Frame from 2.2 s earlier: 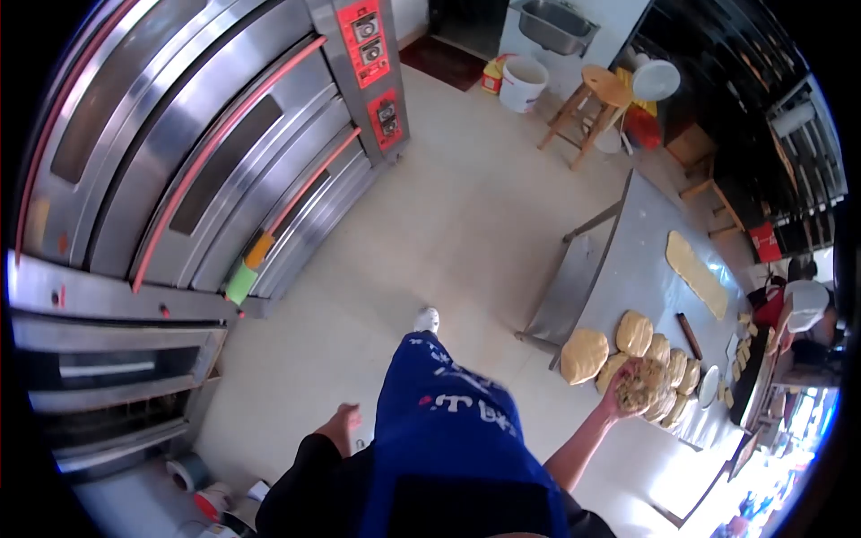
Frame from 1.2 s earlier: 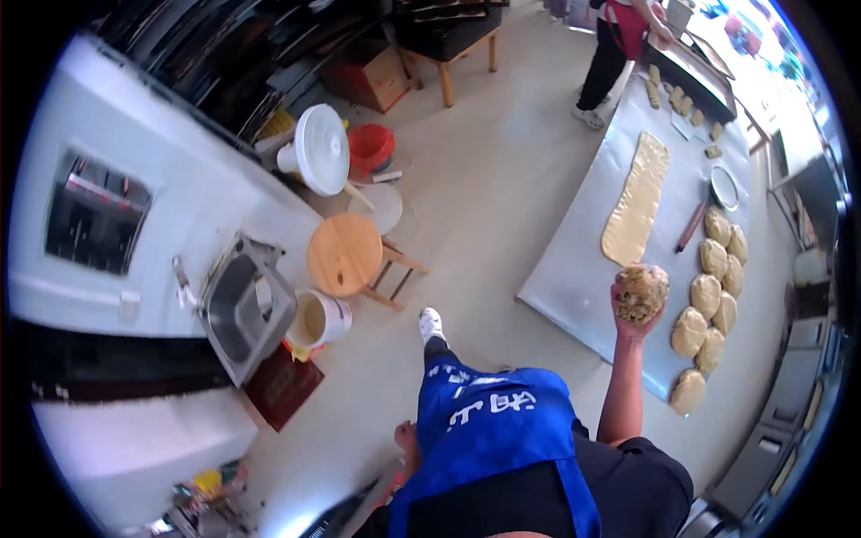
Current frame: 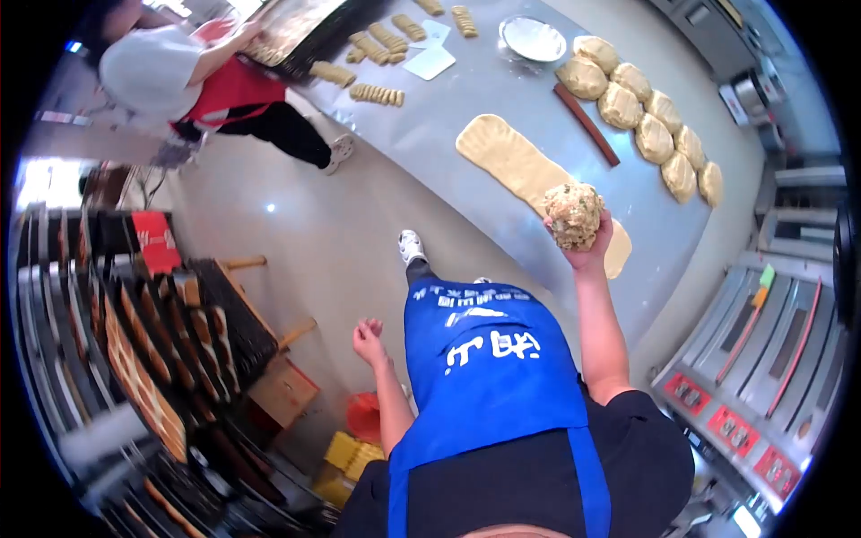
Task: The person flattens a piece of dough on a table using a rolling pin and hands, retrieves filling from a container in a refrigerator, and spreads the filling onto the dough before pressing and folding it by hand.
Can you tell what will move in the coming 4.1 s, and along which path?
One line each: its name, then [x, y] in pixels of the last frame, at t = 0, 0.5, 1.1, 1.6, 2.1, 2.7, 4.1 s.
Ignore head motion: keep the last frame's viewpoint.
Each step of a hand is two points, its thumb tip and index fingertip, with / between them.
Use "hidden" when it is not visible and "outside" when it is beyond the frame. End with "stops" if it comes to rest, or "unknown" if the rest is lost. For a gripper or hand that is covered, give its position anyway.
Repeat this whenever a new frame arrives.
lump of chunky filling: [572, 215] [569, 167] [528, 90] stops
left hand: [357, 320]/[366, 318] [316, 208]/[326, 212] [318, 194]/[323, 200] [344, 154]/[347, 162] [345, 215]/[346, 226] [438, 197]/[433, 204] [395, 208]/[395, 212]
right hand: [602, 208]/[574, 186] [592, 154]/[577, 138] [515, 88]/[537, 69] [521, 71]/[530, 66] [591, 214]/[614, 209] [594, 276]/[620, 269] [607, 228]/[620, 217]

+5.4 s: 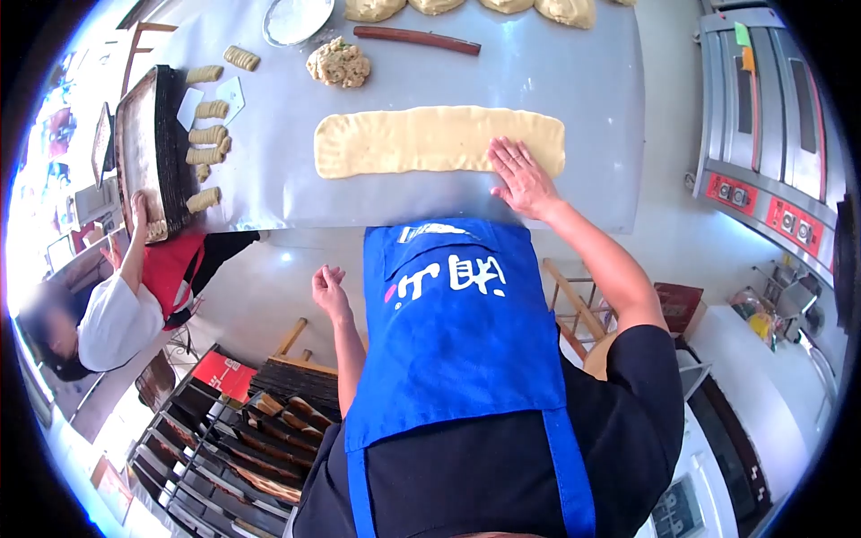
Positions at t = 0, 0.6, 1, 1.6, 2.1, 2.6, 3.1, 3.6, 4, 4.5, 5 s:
lump of chunky filling: [339, 63] [339, 63] [339, 63] [292, 98] [324, 56] [332, 65] [341, 57] [337, 67] stops
left hand: [324, 268]/[328, 265] [316, 286]/[319, 281] [307, 282]/[309, 278] [250, 247]/[255, 242] [239, 216]/[244, 211] [331, 85]/[306, 62] [334, 89]/[315, 67] [286, 153]/[287, 146] [303, 158]/[304, 149] [318, 150]/[307, 130] [336, 151]/[333, 131]
right hand: [493, 186]/[488, 148] [435, 195]/[429, 156] [365, 89]/[375, 68] [282, 110]/[273, 67] [303, 76]/[312, 39] [311, 66]/[310, 53] [323, 30]/[328, 22] [301, 135]/[311, 112] [326, 159]/[314, 134] [340, 149]/[333, 133] [362, 140]/[351, 130]

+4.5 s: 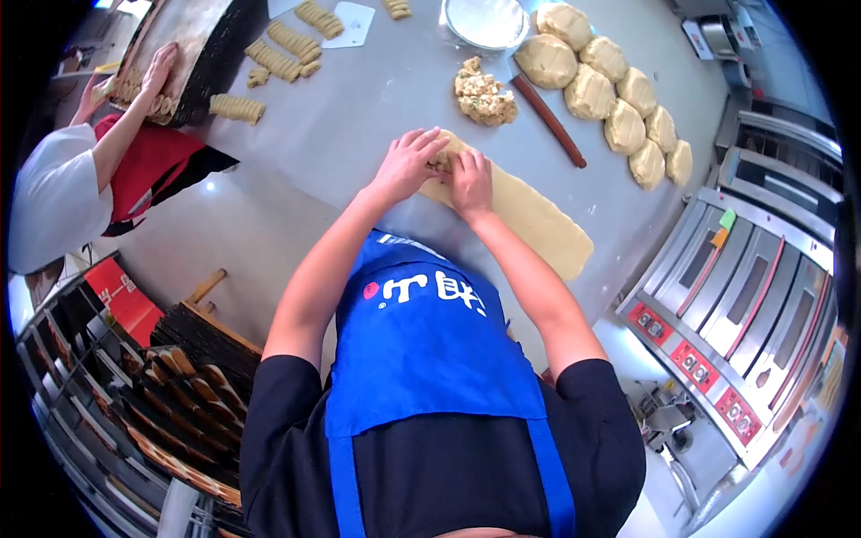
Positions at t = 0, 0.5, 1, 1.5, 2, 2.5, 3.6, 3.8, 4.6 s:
left hand: [435, 163]/[442, 140] [439, 170]/[448, 150] [415, 157]/[416, 141] [416, 165]/[419, 143] [433, 169]/[445, 152] [434, 148]/[442, 128] [454, 169]/[459, 143] [449, 179]/[460, 153] [477, 195]/[498, 172]
right hand: [445, 171]/[451, 154] [468, 177]/[465, 163] [446, 174]/[460, 151] [427, 166]/[437, 146] [447, 174]/[451, 156] [482, 117]/[510, 94] [517, 190]/[511, 161] [487, 202]/[505, 167] [483, 207]/[500, 178]

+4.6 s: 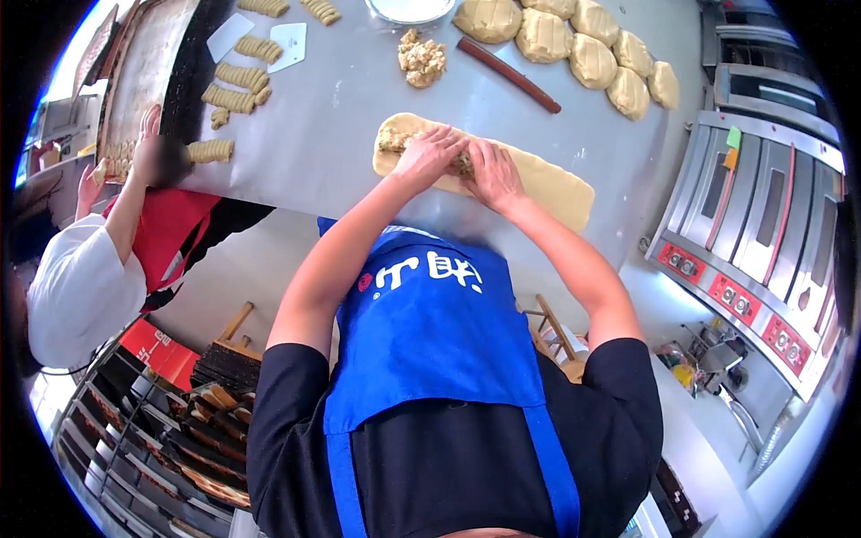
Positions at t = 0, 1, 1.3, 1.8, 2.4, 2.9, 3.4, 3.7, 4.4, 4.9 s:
left hand: [452, 167]/[466, 139] [477, 189]/[487, 146] [442, 165]/[446, 137] [446, 173]/[453, 146] [421, 160]/[429, 128] [389, 155]/[388, 124] [367, 148]/[364, 127] [369, 152]/[372, 133] [466, 174]/[477, 154] [479, 171]/[491, 157]
right hand: [460, 177]/[468, 143] [489, 191]/[494, 162] [468, 174]/[471, 153] [451, 166]/[459, 146] [454, 159]/[460, 134] [431, 166]/[436, 139] [404, 160]/[404, 129] [382, 152]/[383, 131] [478, 175]/[482, 153] [494, 181]/[497, 160]

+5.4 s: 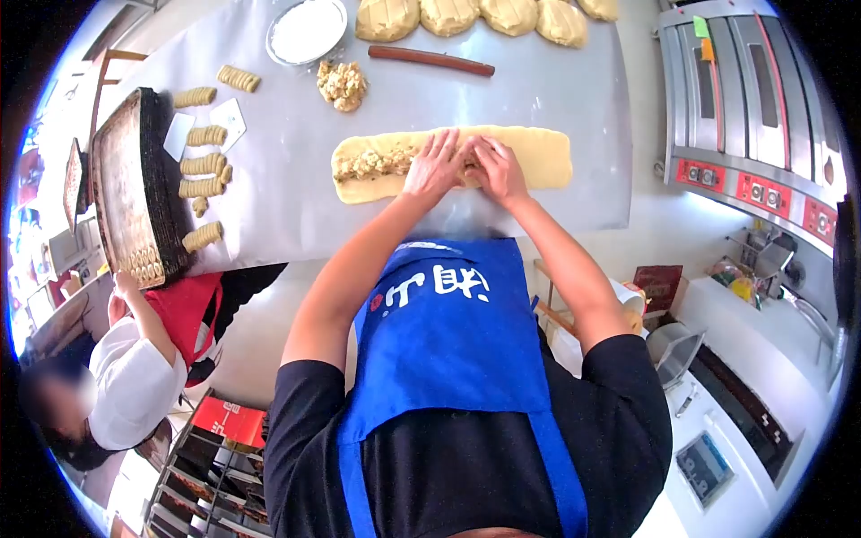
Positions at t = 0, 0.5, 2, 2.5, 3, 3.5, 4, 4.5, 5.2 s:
lump of chunky filling: [342, 85] [342, 85] [355, 88] [366, 89] stops
left hand: [462, 165]/[469, 139] [473, 192]/[459, 146] [241, 222]/[243, 214] [270, 218]/[273, 211] [398, 221]/[394, 214] [458, 171]/[457, 139] [431, 173]/[425, 149] [439, 174]/[430, 146] [443, 174]/[435, 143]
right hand: [473, 166]/[471, 144] [475, 184]/[483, 152] [364, 89]/[367, 86] [391, 91]/[387, 88] [504, 159]/[488, 144] [491, 165]/[488, 143] [494, 167]/[491, 144] [477, 162]/[472, 141] [472, 170]/[466, 156]

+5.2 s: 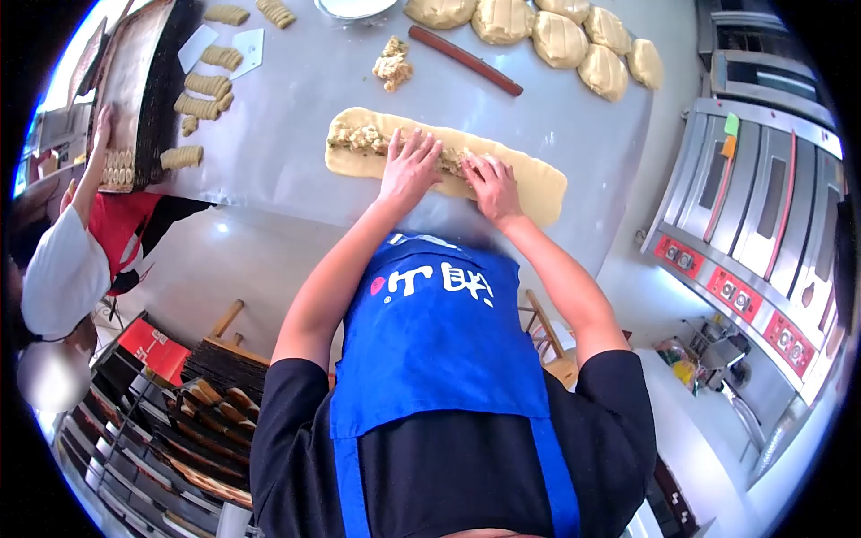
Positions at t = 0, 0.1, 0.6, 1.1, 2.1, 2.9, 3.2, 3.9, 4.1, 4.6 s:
left hand: [435, 174]/[439, 141] [438, 172]/[443, 142] [439, 171]/[446, 148] [452, 170]/[460, 143] [460, 173]/[471, 156] [483, 180]/[499, 158] [474, 195]/[500, 163] [480, 205]/[490, 161] [475, 190]/[486, 149] [438, 170]/[439, 146]
right hand: [465, 179]/[465, 164] [468, 180]/[468, 160] [465, 165]/[471, 148] [477, 174]/[486, 156] [478, 174]/[483, 158] [497, 188]/[501, 162] [510, 185]/[511, 162] [487, 204]/[496, 169] [495, 196]/[503, 166] [481, 181]/[494, 156]

